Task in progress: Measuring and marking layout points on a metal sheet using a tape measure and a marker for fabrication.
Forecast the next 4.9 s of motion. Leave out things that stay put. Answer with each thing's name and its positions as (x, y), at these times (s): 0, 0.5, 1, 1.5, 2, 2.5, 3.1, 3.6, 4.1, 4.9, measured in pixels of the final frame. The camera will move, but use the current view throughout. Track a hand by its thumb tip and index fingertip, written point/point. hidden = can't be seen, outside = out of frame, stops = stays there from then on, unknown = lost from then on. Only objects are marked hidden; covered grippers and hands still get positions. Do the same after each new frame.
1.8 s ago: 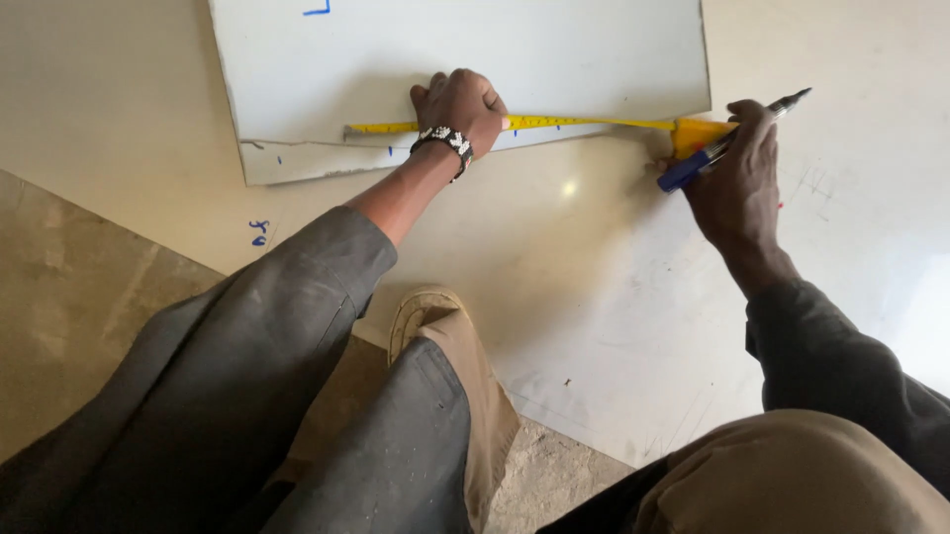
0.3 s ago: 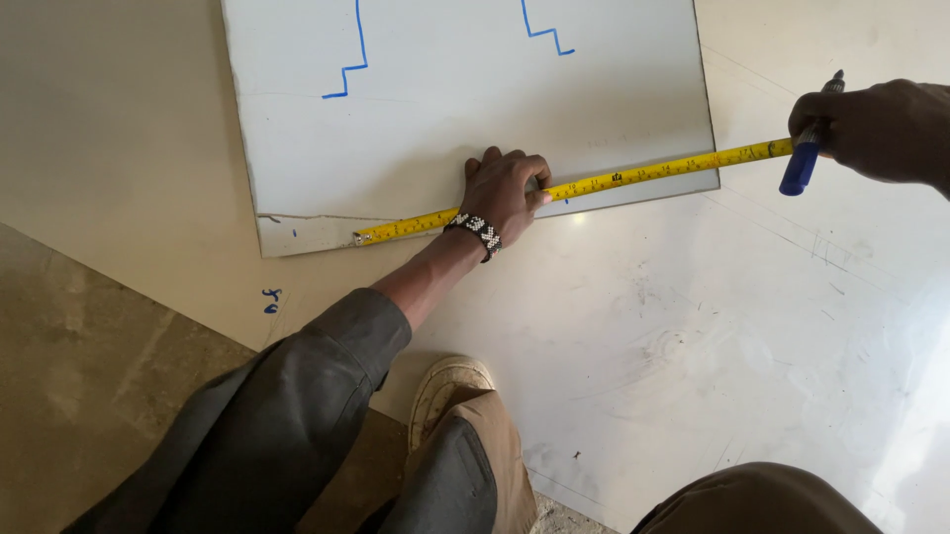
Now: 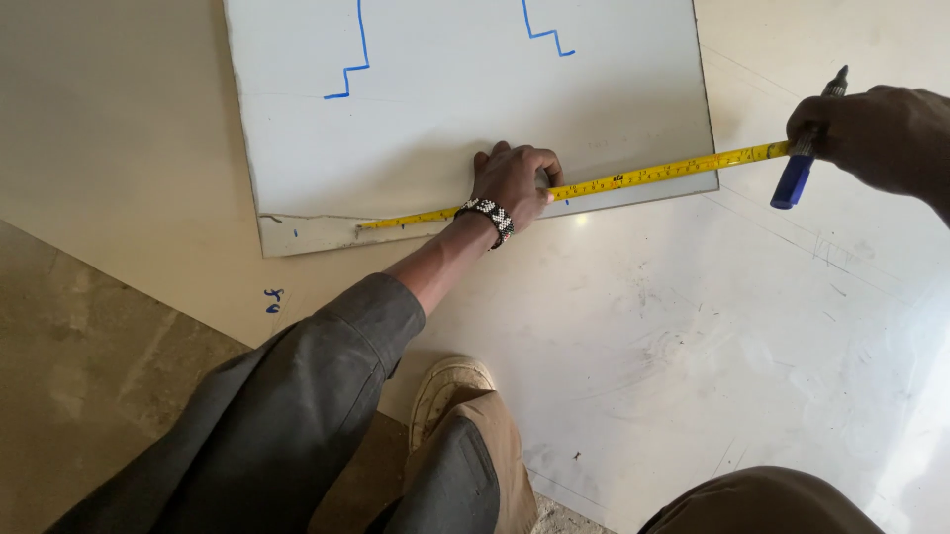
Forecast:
yellow tape measure: (784, 148) (773, 148) (758, 174) (719, 183) (703, 163) (697, 161) (754, 188) (792, 194) (774, 231) (749, 204)
blue marker: (807, 141) (797, 140) (794, 165) (754, 165) (735, 142) (731, 140) (787, 165) (821, 174) (803, 223) (777, 194)
left hand: (538, 195)/(553, 194) (541, 196)/(553, 192) (502, 178)/(496, 180) (391, 192)/(390, 196) (359, 199)/(362, 205) (354, 203)/(359, 209) (430, 213)/(386, 226) (501, 228)/(489, 228) (516, 224)/(513, 224) (493, 221)/(480, 226)
right hand: (803, 138)/(800, 136) (798, 135)/(791, 141) (766, 155)/(770, 158) (728, 163)/(738, 169) (740, 159)/(720, 143) (744, 150)/(713, 140) (795, 182)/(776, 169) (839, 167)/(810, 181) (813, 216)/(784, 220) (787, 196)/(763, 191)

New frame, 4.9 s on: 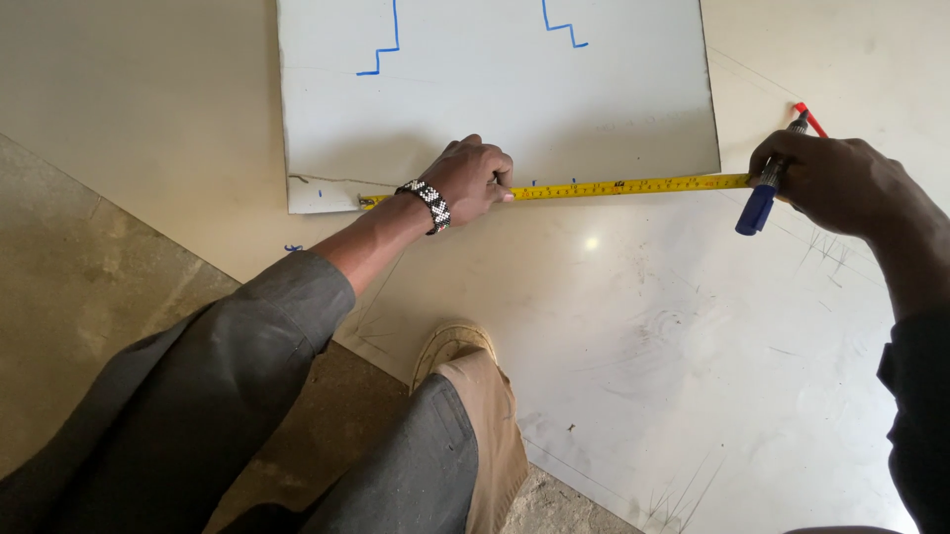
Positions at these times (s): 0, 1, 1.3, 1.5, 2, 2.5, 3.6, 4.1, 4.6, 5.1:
yellow tape measure: (745, 181) (732, 159) (722, 144) (730, 139) (741, 144) (743, 144) (790, 168) (811, 162) stops
blue marker: (772, 175) (765, 153) (751, 141) (757, 136) (763, 138) (765, 137) (857, 143) (819, 183) (798, 184) (791, 183)
left hand: (507, 194)/(495, 198) (497, 203)/(475, 188) (471, 177)/(470, 169) (542, 167)/(532, 160) (641, 164)/(633, 162) (638, 154)/(655, 155) (644, 159)/(659, 160) stops
right hand: (781, 176)/(760, 173) (774, 148)/(748, 156) (760, 132)/(739, 141) (764, 126)/(740, 136) (769, 132)/(751, 142) (779, 131)/(756, 136) (835, 126)/(831, 90) (772, 157)/(764, 163) (748, 157)/(743, 162) (742, 155)/(738, 159)

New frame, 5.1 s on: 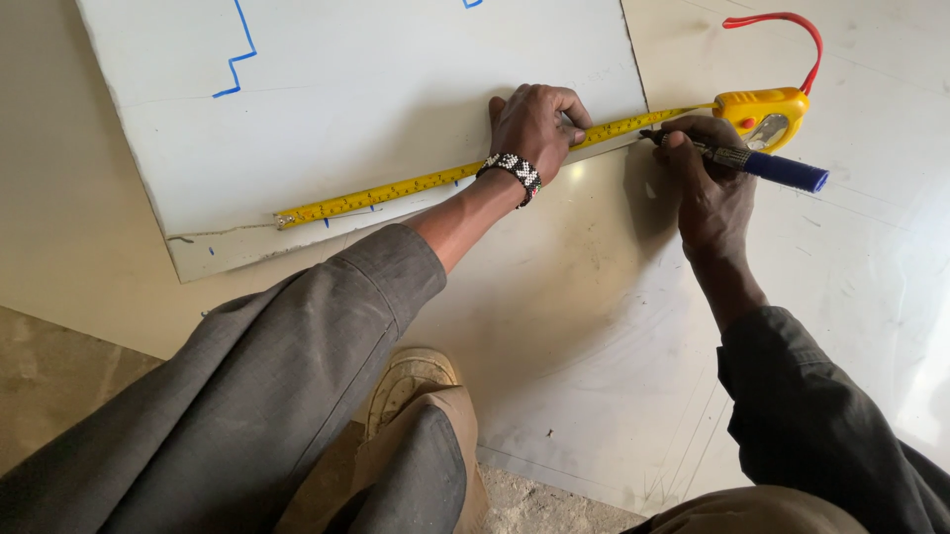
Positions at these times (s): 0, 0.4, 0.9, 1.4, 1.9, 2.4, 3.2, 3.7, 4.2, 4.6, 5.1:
yellow tape measure: (762, 117) (762, 117) (762, 116) (762, 116) (762, 114) (742, 130) (747, 152) (608, 213) (681, 183) (693, 200) (693, 195)
blue marker: (736, 157) (725, 158) (719, 152) (719, 150) (722, 148) (802, 135) (789, 148) (651, 201) (708, 190) (720, 199) (717, 193)
left hand: (575, 138)/(589, 138) (574, 138)/(588, 139) (571, 137)/(587, 138) (571, 136)/(588, 139) (572, 137)/(589, 138) (566, 138)/(588, 138) (403, 145)/(422, 154) (538, 207)/(553, 189) (452, 186)/(476, 190) (455, 198)/(475, 193) (396, 206)/(418, 197)
right hand: (674, 132)/(673, 132) (664, 136)/(661, 135) (655, 137)/(653, 135) (655, 138)/(652, 134) (657, 139)/(653, 137) (764, 95)/(787, 77) (721, 162)/(794, 94) (595, 221)/(641, 152) (665, 197)/(718, 151) (685, 210)/(728, 165) (676, 210)/(726, 160)

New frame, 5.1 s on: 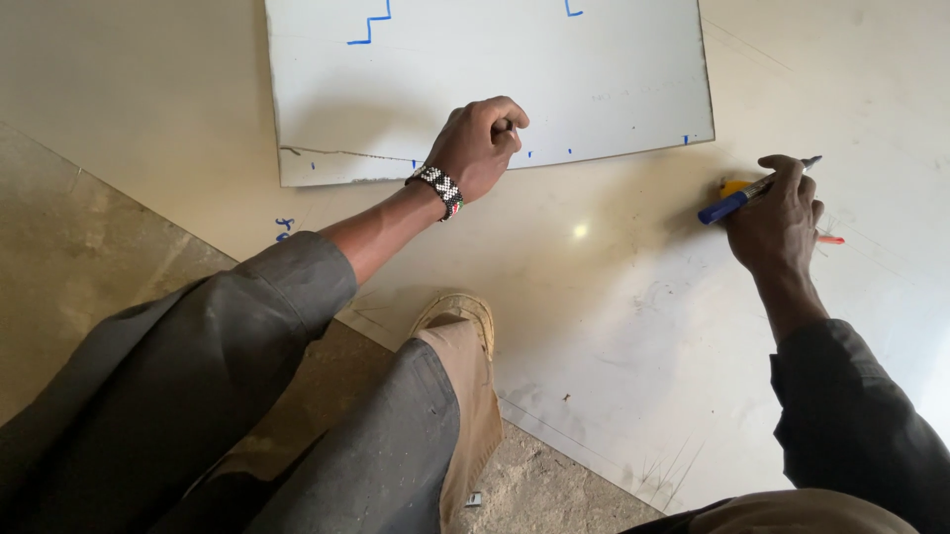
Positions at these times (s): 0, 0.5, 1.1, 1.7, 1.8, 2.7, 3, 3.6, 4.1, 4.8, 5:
yellow tape measure: (736, 190) (736, 189) (737, 189) (737, 191) (738, 190) (738, 190) (738, 188) (649, 154) (781, 121) (783, 105) (770, 108)
blue marker: (757, 190) (754, 188) (755, 187) (757, 189) (756, 188) (757, 188) (758, 187) (676, 155) (811, 115) (801, 102) (792, 103)
left hand: (502, 137)/(521, 135) (477, 127)/(488, 133) (473, 128)/(476, 143) (493, 157)/(514, 171) (493, 158)/(513, 171) (498, 160)/(514, 170) (507, 161)/(522, 170) (637, 185)/(641, 144) (546, 144)/(567, 148) (604, 133)/(609, 138) (585, 141)/(640, 128)
right hand: (720, 200)/(767, 165) (721, 208)/(762, 165) (720, 212)/(759, 166) (724, 211)/(758, 166) (725, 211)/(759, 165) (725, 210)/(760, 165) (726, 213)/(761, 164) (638, 162)/(663, 126) (765, 128)/(811, 86) (775, 117)/(795, 81) (771, 122)/(785, 85)

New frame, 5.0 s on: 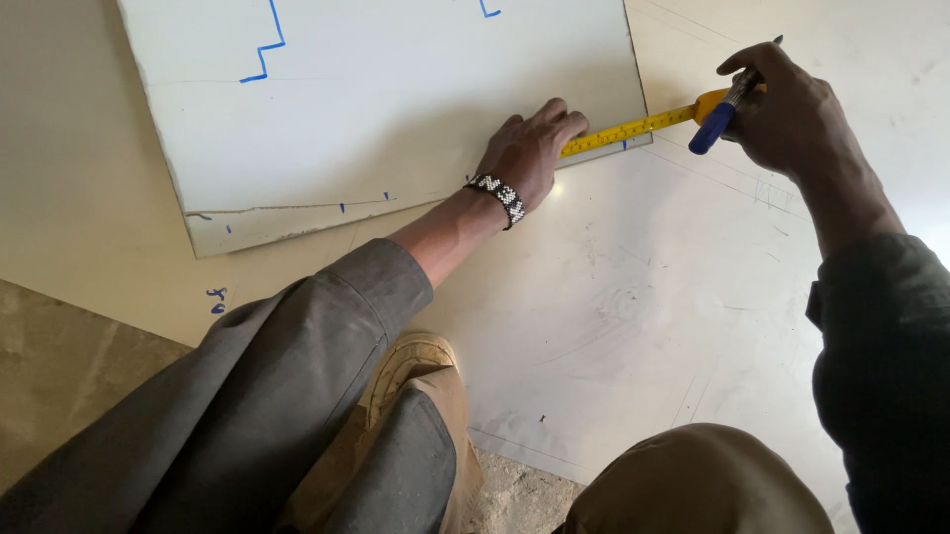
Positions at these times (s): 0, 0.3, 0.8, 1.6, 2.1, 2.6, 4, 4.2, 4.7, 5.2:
yellow tape measure: (711, 107) (732, 118) (741, 123) (670, 152) (624, 192) (549, 229) (513, 226) (516, 225) (509, 229) (509, 229)
blue marker: (735, 96) (749, 116) (745, 124) (692, 148) (634, 178) (532, 224) (238, 252) (254, 262) (269, 258) (266, 257)
left hand: (521, 158)/(577, 139) (551, 146)/(595, 139) (572, 135)/(596, 133) (289, 175)/(307, 176) (217, 230)/(212, 238) (185, 241)/(199, 231) (203, 244)/(209, 235) (201, 241)/(208, 231) (195, 240)/(207, 231) (193, 240)/(205, 231)
right hand: (715, 119)/(726, 77) (725, 130)/(746, 90) (713, 119)/(741, 91) (683, 143)/(673, 119) (636, 155)/(618, 137) (499, 198)/(509, 173) (184, 265)/(201, 251) (199, 271)/(222, 254) (220, 263)/(237, 252) (214, 264)/(233, 250)

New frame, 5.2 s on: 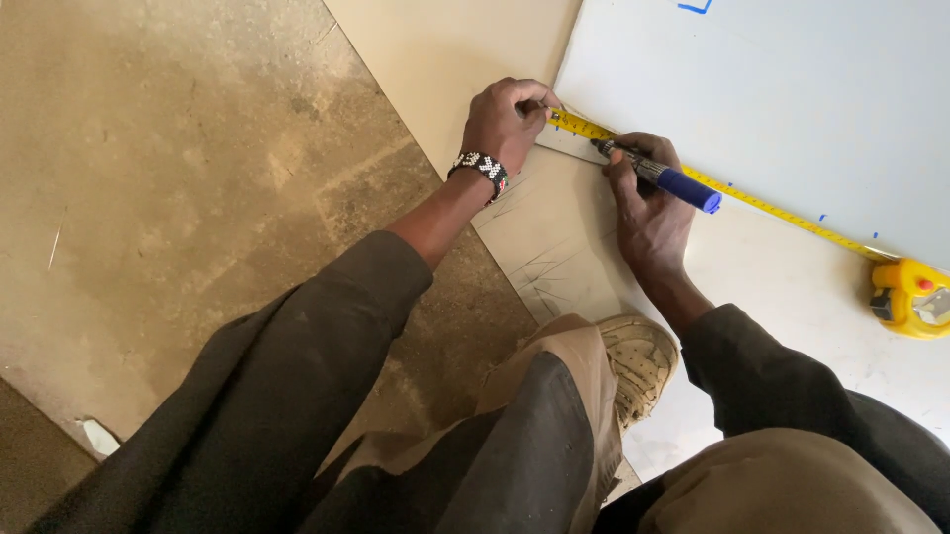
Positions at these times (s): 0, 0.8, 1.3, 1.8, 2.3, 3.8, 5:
yellow tape measure: (911, 298) (932, 303) (933, 304) (943, 304) (929, 297) outside outside
blue marker: (658, 174) (749, 194) (782, 176) (804, 190) (794, 197) outside outside
left hand: (538, 112)/(557, 110) (537, 111)/(561, 111) (573, 117)/(585, 127) (580, 120)/(591, 122) (578, 119)/(587, 123) (668, 146)/(681, 158) outside
right hand: (616, 151)/(617, 147) (762, 211)/(739, 175) (796, 188)/(786, 161) (830, 188)/(808, 173) (817, 199)/(786, 180) outside outside

